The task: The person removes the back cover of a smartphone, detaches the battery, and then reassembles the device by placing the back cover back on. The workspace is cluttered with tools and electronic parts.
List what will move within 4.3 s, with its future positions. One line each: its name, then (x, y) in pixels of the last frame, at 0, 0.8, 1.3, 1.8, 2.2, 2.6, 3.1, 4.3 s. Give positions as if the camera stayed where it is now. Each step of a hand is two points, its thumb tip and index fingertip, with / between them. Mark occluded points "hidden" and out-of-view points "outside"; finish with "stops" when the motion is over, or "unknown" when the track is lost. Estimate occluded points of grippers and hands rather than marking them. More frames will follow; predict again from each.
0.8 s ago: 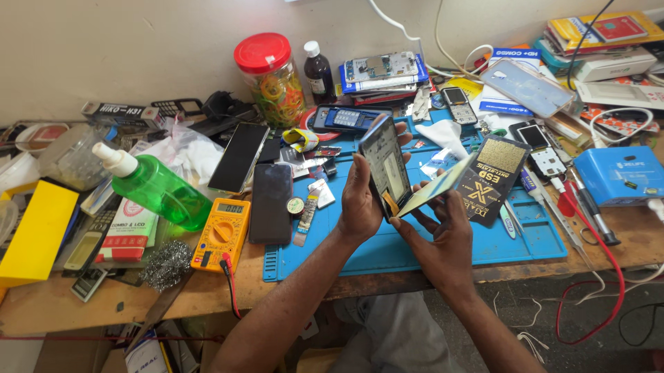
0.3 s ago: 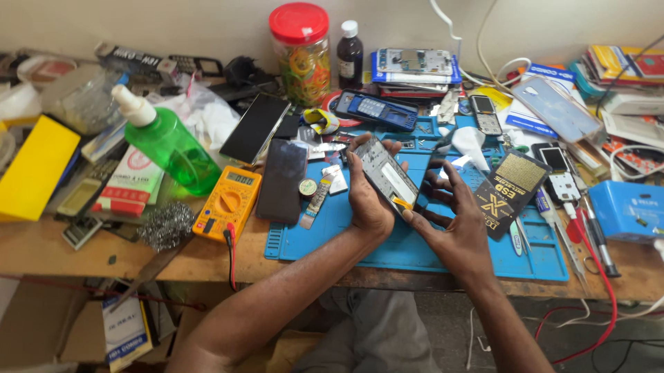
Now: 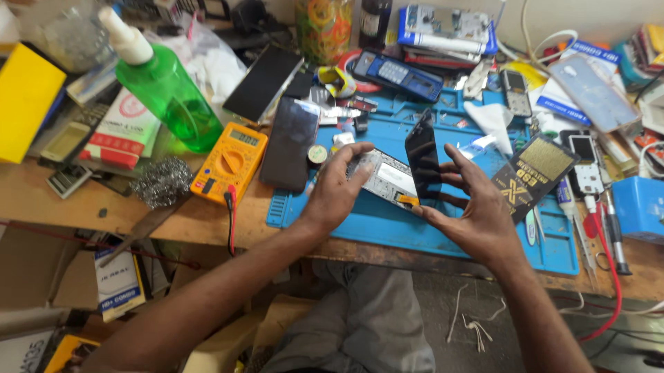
smartphone body with exposed metal frame: (388, 180) (383, 190) (384, 189) (372, 191) (372, 191) (375, 195) (388, 227) (465, 131)
black phone display panel: (423, 159) (413, 163) (412, 163) (401, 171) (392, 184) (391, 188) (396, 209) (450, 136)
left hand: (370, 169)/(370, 147) (372, 221)/(398, 204) (369, 215)/(396, 204) (332, 191)/(335, 173) (318, 225)/(314, 193) (320, 234)/(312, 198) (341, 249)/(347, 203) (436, 97)/(463, 67)
right hand: (419, 212)/(449, 145) (421, 217)/(437, 144) (421, 217)/(438, 144) (420, 218)/(424, 151) (416, 220)/(413, 169) (415, 224)/(404, 171) (412, 261)/(427, 191) (493, 126)/(440, 120)

